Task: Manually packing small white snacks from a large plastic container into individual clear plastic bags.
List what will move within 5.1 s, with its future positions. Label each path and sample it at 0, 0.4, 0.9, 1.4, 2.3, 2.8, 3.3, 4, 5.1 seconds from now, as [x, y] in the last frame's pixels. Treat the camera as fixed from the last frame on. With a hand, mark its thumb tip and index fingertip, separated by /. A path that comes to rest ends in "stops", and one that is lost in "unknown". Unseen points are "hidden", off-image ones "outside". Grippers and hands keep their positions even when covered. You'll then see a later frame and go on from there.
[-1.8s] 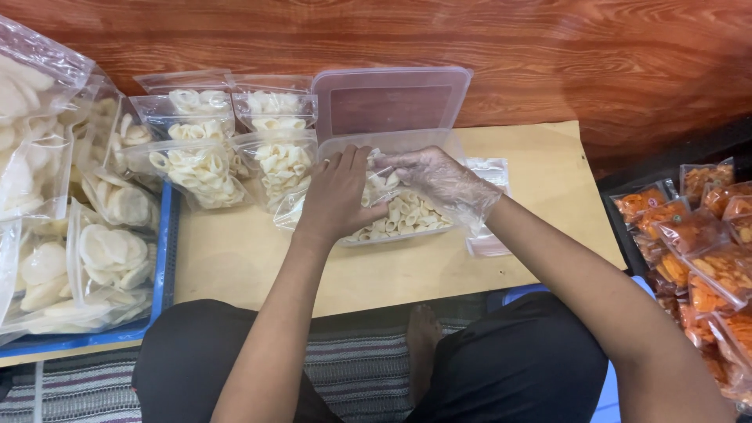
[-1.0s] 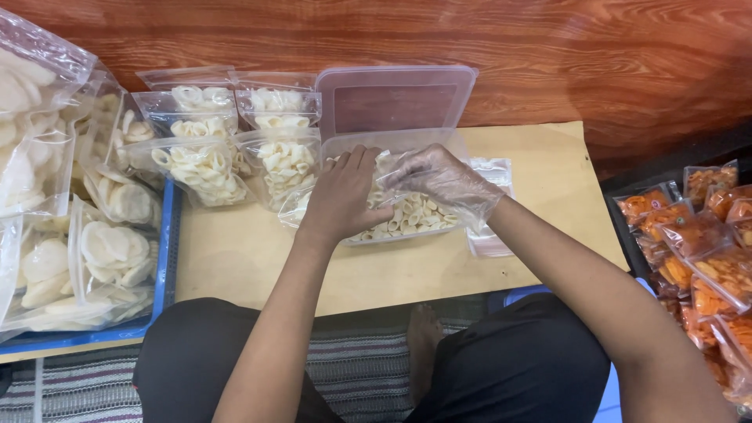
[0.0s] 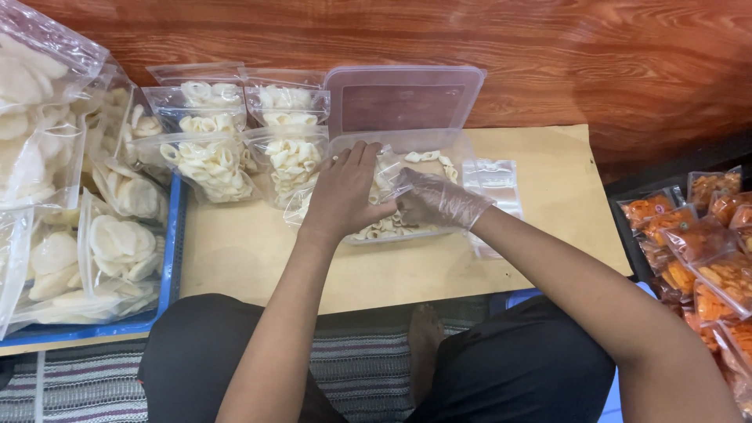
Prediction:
clear zip bag of white snacks: [349, 189] [348, 188] [337, 190] [336, 190] [344, 187] [352, 189] [347, 191] [346, 190] [370, 189]
handful of white tube snacks: hidden hidden hidden hidden [412, 158] [405, 168] [394, 166] [390, 172] hidden
left hand: [401, 202]/[378, 147] [401, 201]/[376, 145] [389, 203]/[364, 151] [386, 200]/[359, 148] [397, 203]/[372, 147] [404, 216]/[389, 155] [398, 206]/[383, 149] [399, 205]/[379, 148] [406, 211]/[390, 143]
right hand: [408, 223]/[401, 201] [404, 204]/[406, 185] [386, 222]/[386, 175] [385, 178]/[388, 198] [414, 161]/[412, 146] [400, 186]/[398, 162] [403, 177]/[396, 163] [402, 165]/[394, 156] [415, 165]/[407, 157]

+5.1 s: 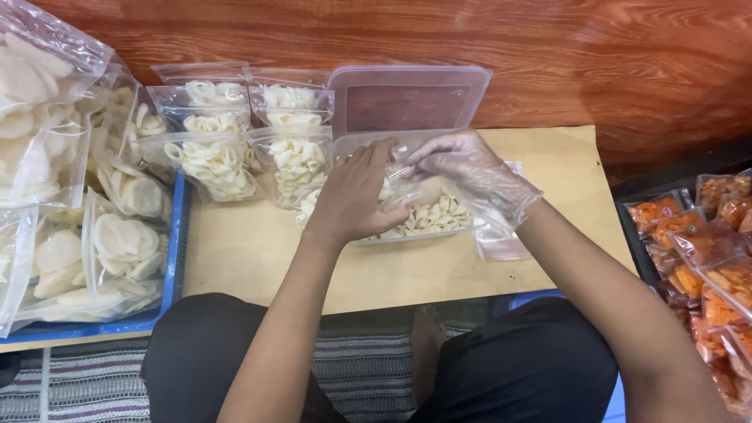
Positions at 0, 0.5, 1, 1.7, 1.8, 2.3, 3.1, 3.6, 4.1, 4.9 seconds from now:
clear zip bag of white snacks: [374, 188] [405, 177] [406, 133] [403, 153] [395, 151] [400, 151] [399, 147] [410, 150] [412, 185] [401, 174]
left hand: [410, 211]/[394, 141] [417, 209]/[402, 136] [386, 134]/[390, 141] [388, 150]/[382, 147] [378, 145]/[374, 142] [384, 149]/[378, 140] [368, 158]/[370, 154] [384, 168]/[382, 160] [429, 216]/[429, 143] [424, 204]/[413, 129]
right hand: [420, 164]/[411, 155] [418, 160]/[419, 144] [456, 131]/[449, 116] [418, 157]/[419, 142] [421, 154]/[421, 140] [417, 154]/[419, 145] [412, 174]/[416, 161] [416, 164]/[416, 151] [417, 194]/[415, 180] [417, 156]/[419, 143]

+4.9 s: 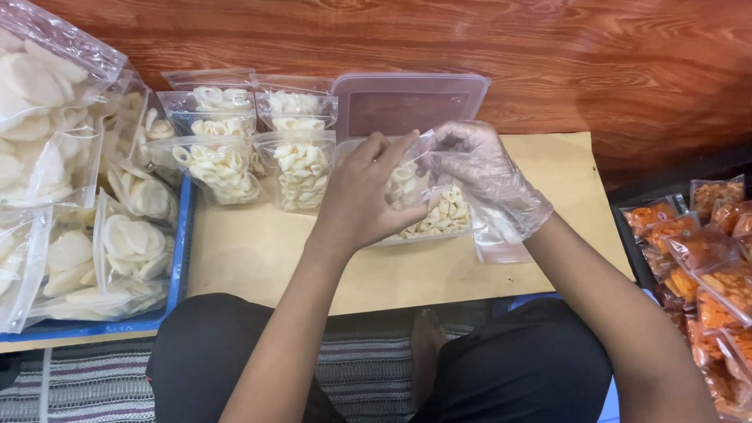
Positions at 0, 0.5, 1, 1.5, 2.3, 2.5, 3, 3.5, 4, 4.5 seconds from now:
clear zip bag of white snacks: [403, 179] [348, 198] [342, 208] [350, 210] [362, 195] stops
left hand: [426, 207]/[415, 135] [369, 222]/[344, 177] [368, 228]/[338, 190] [387, 218]/[350, 184] [416, 207]/[374, 157] [419, 208]/[376, 155] [417, 200]/[376, 153] [420, 201]/[381, 152] [414, 197]/[379, 148] [422, 201]/[386, 149]
right hand: [419, 161]/[421, 148] [360, 233]/[362, 170] [364, 245]/[359, 180] [390, 208]/[378, 179] [422, 185]/[411, 154] [418, 191]/[405, 164] [428, 169]/[416, 149] [410, 181]/[407, 157] [418, 164]/[413, 146] [410, 182]/[405, 163]

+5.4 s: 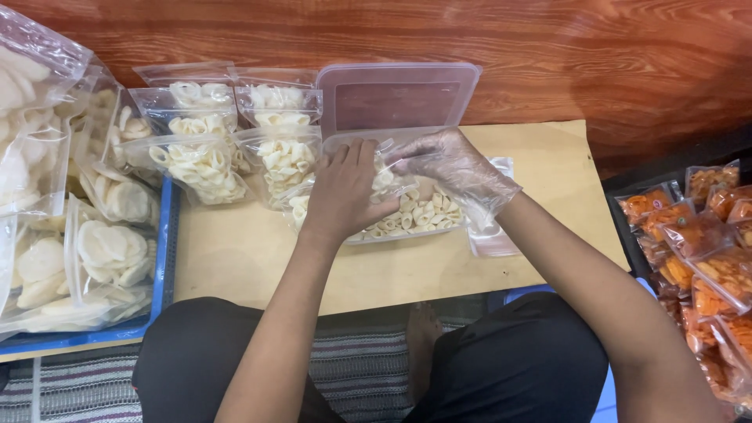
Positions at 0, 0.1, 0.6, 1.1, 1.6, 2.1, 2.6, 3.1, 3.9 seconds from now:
left hand: [408, 200]/[375, 146] [409, 201]/[375, 146] [407, 201]/[376, 145] [399, 193]/[364, 143] [397, 191]/[360, 144] [393, 192]/[361, 142] [400, 196]/[368, 143] [400, 206]/[382, 150] [403, 200]/[379, 146]
right hand: [395, 174]/[392, 157] [397, 178]/[394, 159] [392, 177]/[392, 160] [413, 161]/[408, 147] [404, 201]/[408, 190] [402, 199]/[401, 183] [401, 174]/[399, 154] [389, 190]/[391, 177] [392, 174]/[385, 172]

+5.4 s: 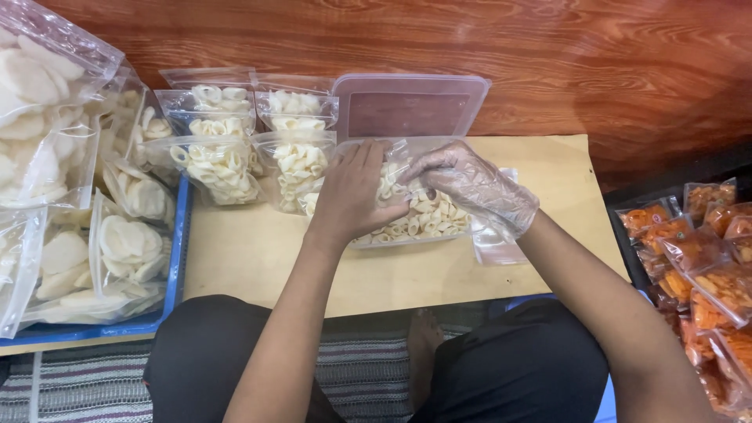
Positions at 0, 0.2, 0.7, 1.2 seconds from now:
clear zip bag of white snacks: [358, 188] [368, 186] [370, 187] [387, 183]
left hand: [414, 204]/[391, 147] [413, 202]/[392, 147] [413, 204]/[394, 149] [412, 211]/[397, 130]
right hand: [430, 184]/[404, 180] [441, 167]/[419, 164] [440, 169]/[415, 167] [421, 157]/[422, 130]

